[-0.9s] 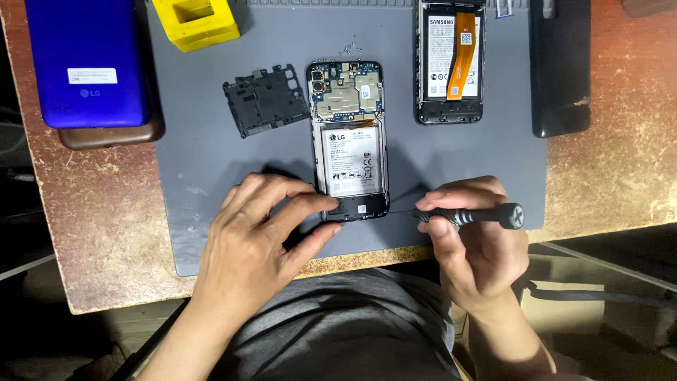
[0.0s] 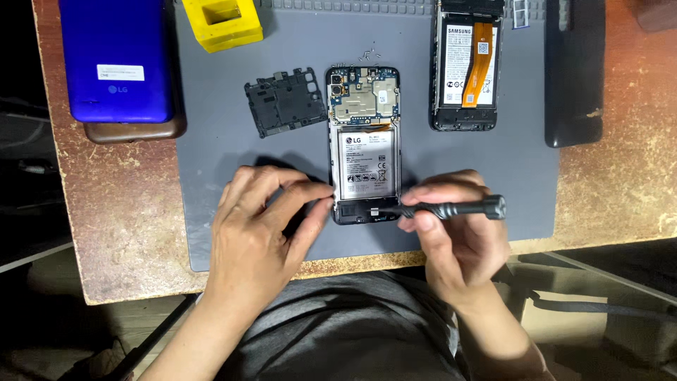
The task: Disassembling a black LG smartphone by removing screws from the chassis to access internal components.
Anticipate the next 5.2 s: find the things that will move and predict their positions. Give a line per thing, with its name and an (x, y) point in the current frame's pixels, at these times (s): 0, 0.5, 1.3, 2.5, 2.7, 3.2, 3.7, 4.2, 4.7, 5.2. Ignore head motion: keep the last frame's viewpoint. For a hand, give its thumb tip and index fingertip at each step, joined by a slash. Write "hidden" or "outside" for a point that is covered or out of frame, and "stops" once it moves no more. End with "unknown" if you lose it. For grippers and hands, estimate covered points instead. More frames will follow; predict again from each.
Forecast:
black precision screwdriver: (444, 210) (453, 229) (455, 226) (474, 226) (474, 230) (466, 251) (458, 260) (450, 261) (404, 274) (402, 273)
left hand: (326, 198)/(326, 191) (326, 194)/(326, 188) (325, 196)/(327, 187) (329, 198)/(329, 191) (344, 213)/(342, 196) (365, 224)/(365, 199) stops
right hand: (427, 215)/(426, 199) (433, 233)/(432, 219) (434, 231)/(433, 216) (462, 224)/(459, 213) (459, 226)/(459, 217) (442, 248)/(458, 239) (433, 256)/(453, 254) (431, 262)/(448, 258) (402, 291)/(399, 262) (406, 292)/(399, 267)

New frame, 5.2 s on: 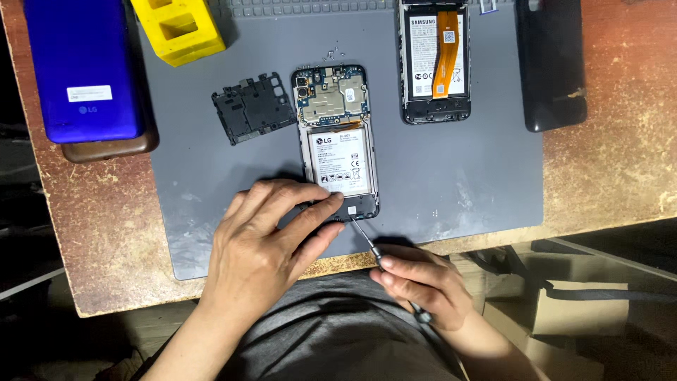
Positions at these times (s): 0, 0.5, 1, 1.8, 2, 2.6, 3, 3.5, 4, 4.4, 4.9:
black precision screwdriver: (389, 269) (400, 270) (399, 269) (401, 260) (399, 267) (402, 258) (405, 257) (407, 260) (419, 248) (422, 204) (404, 190)
small black speaker module cover: (347, 208) (347, 208) (347, 208) (347, 210) (342, 215) (291, 230) (279, 220) (278, 222) (284, 215) stops
left hand: (341, 223)/(337, 200) (341, 224)/(337, 201) (339, 226)/(333, 195) (338, 226)/(332, 196) (333, 230)/(329, 201) (302, 244)/(287, 222) (293, 238)/(288, 201) (279, 242)/(271, 204) (287, 233)/(274, 198) (286, 231)/(275, 208) (288, 227)/(278, 206)
right hand: (394, 288)/(386, 263) (384, 275)/(399, 271) (378, 266)/(400, 261) (386, 256)/(398, 240) (387, 270)/(399, 250) (389, 257)/(403, 243) (392, 258)/(406, 244) (394, 256)/(407, 244) (409, 253)/(425, 231) (418, 211)/(431, 195) (394, 185)/(400, 171)

